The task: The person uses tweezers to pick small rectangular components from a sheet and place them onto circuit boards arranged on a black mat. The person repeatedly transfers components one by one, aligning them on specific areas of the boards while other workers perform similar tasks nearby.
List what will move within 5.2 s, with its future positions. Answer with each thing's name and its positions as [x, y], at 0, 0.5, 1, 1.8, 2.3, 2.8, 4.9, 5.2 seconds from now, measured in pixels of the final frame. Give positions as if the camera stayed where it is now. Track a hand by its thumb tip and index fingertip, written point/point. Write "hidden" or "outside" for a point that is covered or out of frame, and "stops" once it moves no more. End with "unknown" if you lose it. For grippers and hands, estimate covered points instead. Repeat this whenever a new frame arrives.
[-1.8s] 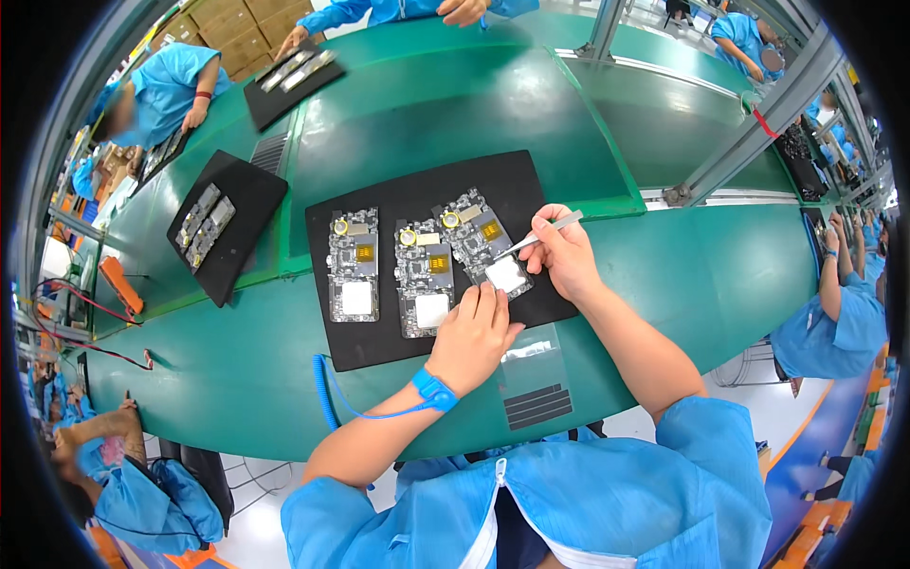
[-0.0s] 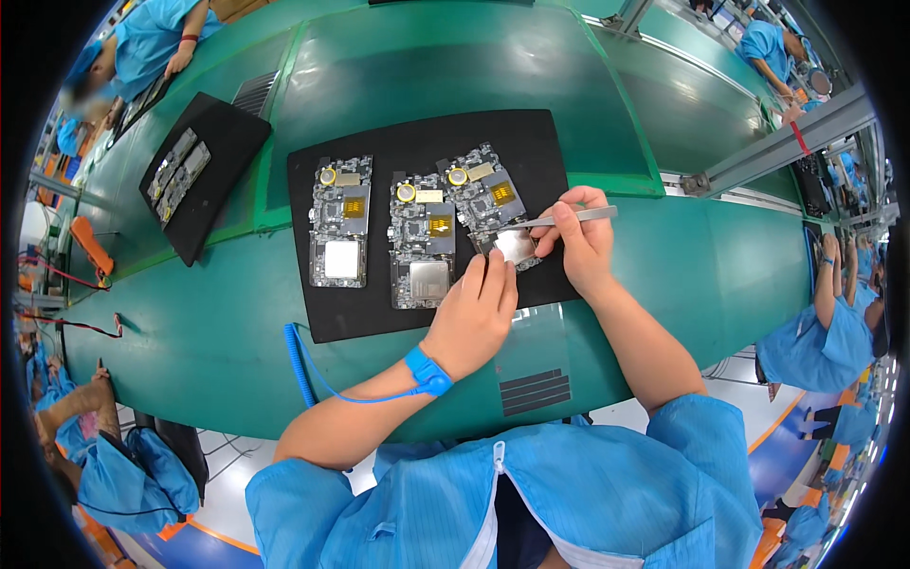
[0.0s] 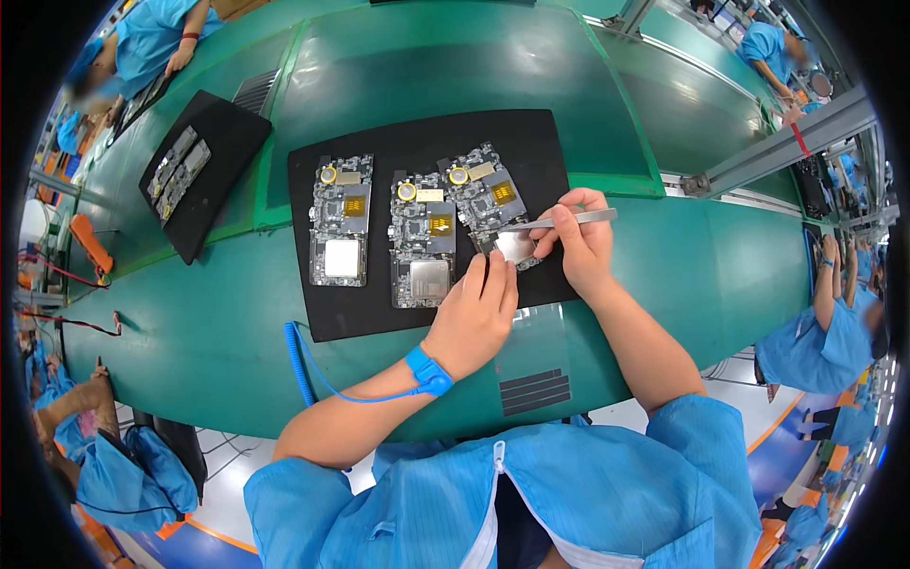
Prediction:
metal tweezers: [557, 220] [548, 236] [596, 305] [612, 370] [625, 346] [497, 257] stops
small black rectangular pad: hidden hidden hidden [557, 373] [571, 353] [434, 266] stops
right hand: [559, 210]/[557, 201] [533, 231]/[538, 222] [600, 285]/[599, 279] [606, 358]/[613, 349] [639, 330]/[637, 323] [493, 243]/[494, 237] [500, 244]/[501, 242] [508, 243]/[507, 239]

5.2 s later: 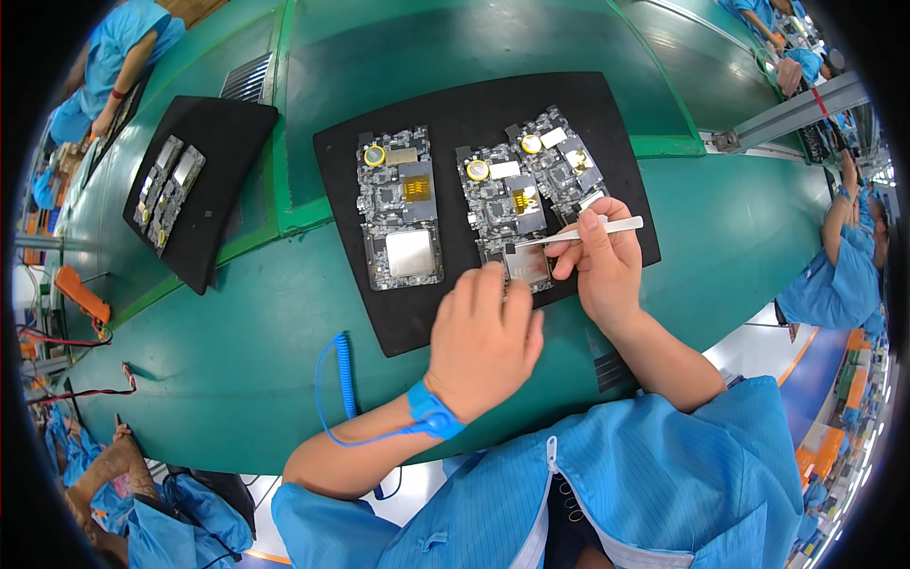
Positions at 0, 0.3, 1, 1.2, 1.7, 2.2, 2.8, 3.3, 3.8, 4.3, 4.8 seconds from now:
metal tweezers: [580, 233] [585, 238] [582, 249] [583, 248] [573, 227] [573, 226] [573, 226] [575, 234] [571, 267] [565, 275] [560, 277]
left hand: [529, 318]/[517, 278] [503, 276]/[494, 256] [503, 274]/[499, 277] [504, 272]/[500, 273] [513, 326]/[513, 281] [514, 321]/[510, 282] [513, 314]/[512, 281] [511, 316]/[515, 282] stops
right hand: [592, 214]/[585, 210] [599, 218]/[590, 211] [594, 234]/[587, 223] [596, 231]/[590, 223] [577, 206]/[571, 202] [578, 207]/[575, 202] [578, 208]/[575, 201] [570, 224]/[572, 214] [553, 268]/[565, 248] [540, 272]/[545, 264] [534, 274]/[541, 265]

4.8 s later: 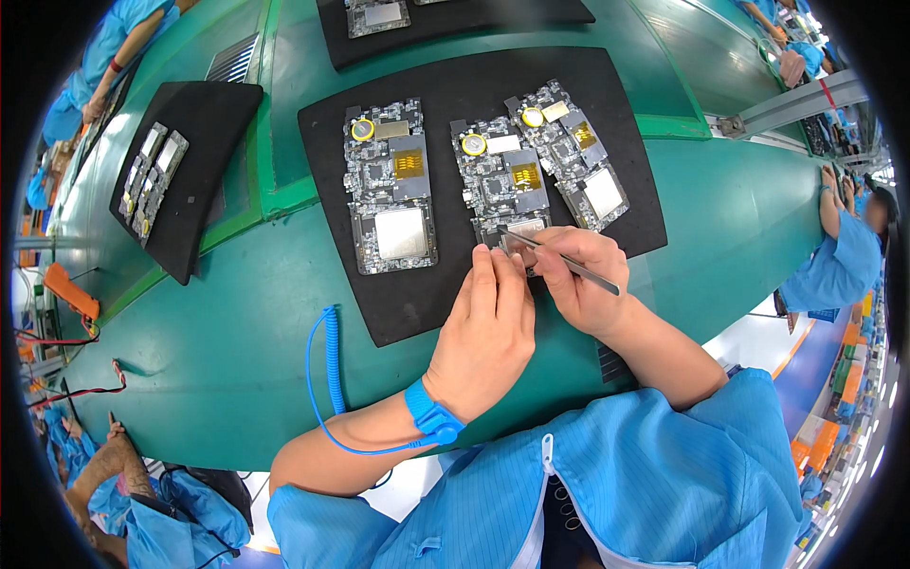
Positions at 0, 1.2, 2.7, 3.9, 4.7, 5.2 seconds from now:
metal tweezers: [563, 260] [703, 290] [693, 306] [490, 170] [490, 171] [491, 203]
small black rectangular pad: hidden hidden [649, 324] [417, 217] hidden hidden
left hand: [507, 309]/[512, 265] [538, 340]/[554, 307] [600, 374]/[620, 351] [465, 286]/[445, 245] [465, 283]/[447, 242] [467, 285]/[447, 236]
right hand: [535, 256]/[543, 247] [712, 272]/[705, 269] [701, 290]/[694, 292] [481, 152]/[483, 148] [478, 155]/[481, 149] [473, 205]/[485, 186]

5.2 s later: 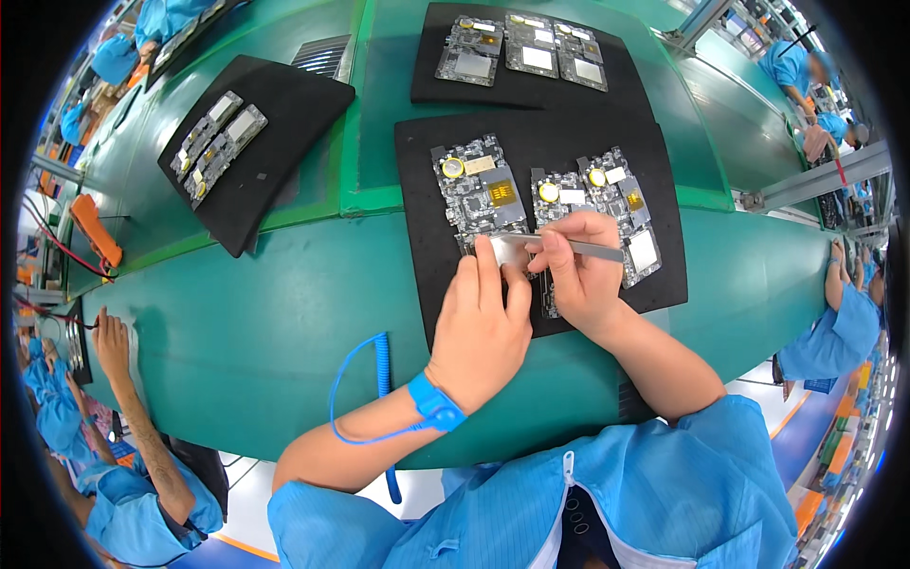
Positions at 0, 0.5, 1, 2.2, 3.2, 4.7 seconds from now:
metal tweezers: [557, 245] [540, 254] hidden hidden [685, 366] [706, 238]
black mat with three circuit boards: [546, 225] [546, 225] [546, 225] [778, 291] stops
black mat with three circuit boards: [530, 60] [530, 60] [530, 60] [524, 63] [593, 244] [593, 244]
small black rectangular pad: hidden hidden hidden hidden [642, 377] [663, 243]
left hand: [517, 314]/[510, 267] [516, 318]/[504, 273] [397, 267]/[376, 253] [510, 104]/[506, 101] [615, 408]/[627, 394] [664, 304]/[670, 266]
right hand: [542, 244]/[553, 229] [524, 251]/[535, 234] [699, 220]/[682, 214] [808, 286]/[803, 281] [680, 363]/[677, 364] [714, 224]/[703, 224]

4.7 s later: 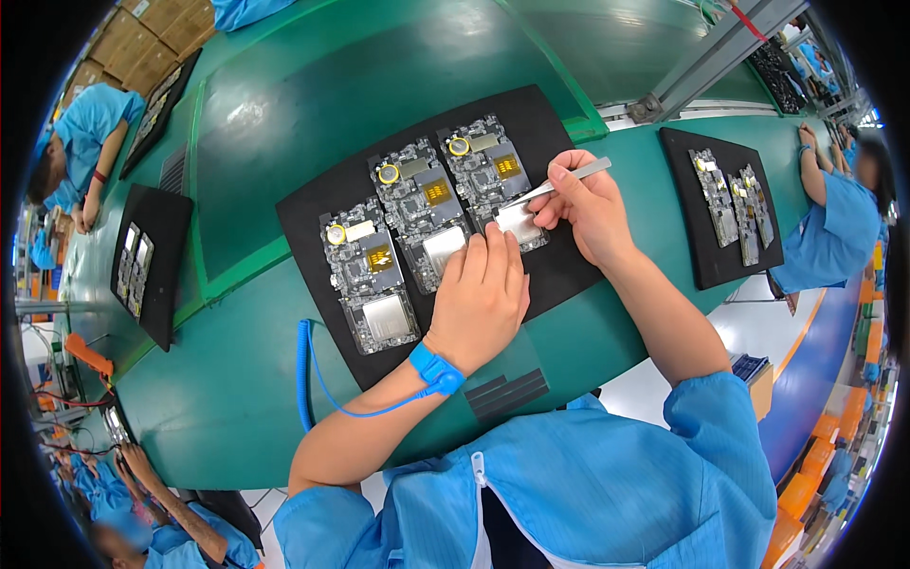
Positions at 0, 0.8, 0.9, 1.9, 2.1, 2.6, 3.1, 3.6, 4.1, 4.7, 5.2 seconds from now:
metal tweezers: [557, 184] [555, 183] [555, 183] [564, 183] [560, 186] [556, 203] [577, 347] [563, 348] [569, 323] [490, 197] [490, 200]
small black rectangular pad: hidden hidden hidden hidden hidden hidden [505, 377] [500, 377] [507, 353] [428, 235] [428, 237]
right hand: [558, 163]/[553, 166] [556, 164]/[551, 167] [556, 164]/[552, 166] [567, 163]/[563, 164] [560, 171]/[556, 172] [544, 196]/[544, 190] [569, 345]/[571, 339] [557, 343]/[558, 339] [574, 308]/[570, 305] [482, 182]/[484, 184] [481, 184]/[483, 187]

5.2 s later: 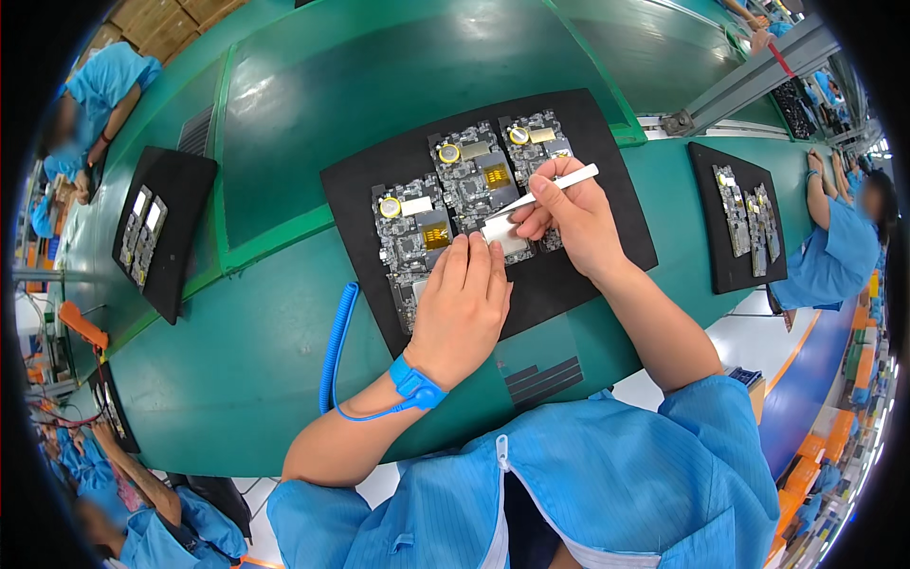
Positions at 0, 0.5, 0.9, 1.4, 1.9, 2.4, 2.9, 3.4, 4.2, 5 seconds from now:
metal tweezers: [543, 192] [554, 204] [536, 223] [587, 302] [588, 349] [591, 346] [510, 247] [501, 247] [504, 246] [499, 283]
small black rectangular pad: hidden hidden hidden [530, 366] [531, 367] [531, 367] [436, 277] [435, 281] hidden hidden
left hand: [501, 289]/[498, 246] [500, 289]/[499, 244] [502, 295]/[494, 247] [505, 409]/[514, 384] [500, 410]/[514, 391] [503, 414]/[511, 395] [471, 363]/[454, 323] [471, 352]/[456, 307] [470, 350]/[458, 309] [473, 351]/[453, 303]
right hand: [539, 176]/[536, 179] [541, 192]/[540, 186] [520, 221]/[523, 211] [584, 290]/[586, 282] [584, 343]/[586, 334] [587, 338]/[589, 332] [509, 233]/[507, 225] [501, 230]/[502, 229] [498, 231]/[500, 227] [481, 283]/[487, 271]

